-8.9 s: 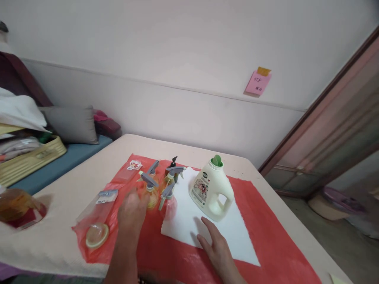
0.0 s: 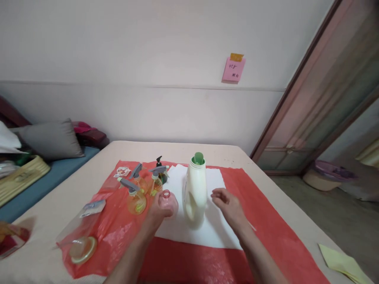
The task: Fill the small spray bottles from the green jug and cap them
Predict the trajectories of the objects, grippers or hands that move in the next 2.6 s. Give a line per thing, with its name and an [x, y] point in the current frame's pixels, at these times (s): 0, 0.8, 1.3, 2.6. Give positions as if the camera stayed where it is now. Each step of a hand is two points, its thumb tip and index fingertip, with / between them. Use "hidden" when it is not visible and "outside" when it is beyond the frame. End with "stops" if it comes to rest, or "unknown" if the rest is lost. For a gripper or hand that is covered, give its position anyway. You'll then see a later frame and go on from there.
pale green detergent jug: [196, 192] [214, 191] [235, 208] [221, 215]
left hand: [172, 210]/[167, 193] [204, 213]/[188, 196] [225, 206]/[216, 182] [190, 199]/[193, 201]
right hand: [213, 197]/[212, 193] [225, 190]/[225, 188] [252, 198]/[246, 195] [233, 204]/[231, 204]

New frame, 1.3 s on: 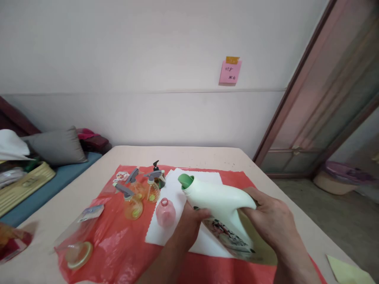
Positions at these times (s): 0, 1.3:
pale green detergent jug: [228, 215] [215, 221]
left hand: [214, 212]/[208, 186] [183, 205]/[188, 206]
right hand: [244, 204]/[239, 201] [226, 210]/[224, 210]

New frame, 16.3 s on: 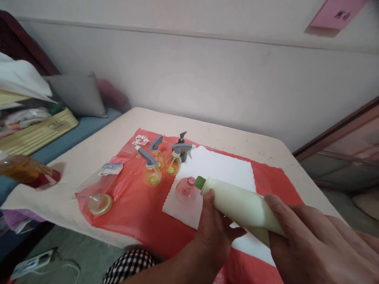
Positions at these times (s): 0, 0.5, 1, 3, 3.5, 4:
pale green detergent jug: [246, 213] [246, 213] [256, 212] [214, 164] stops
small pink bottle: [186, 190] [186, 190] [186, 190] hidden hidden [237, 220]
grey and green trigger spray head: hidden hidden hidden [298, 182] outside [284, 220]
left hand: [211, 189]/[233, 190] [211, 188]/[234, 190] [214, 186]/[225, 189] unknown

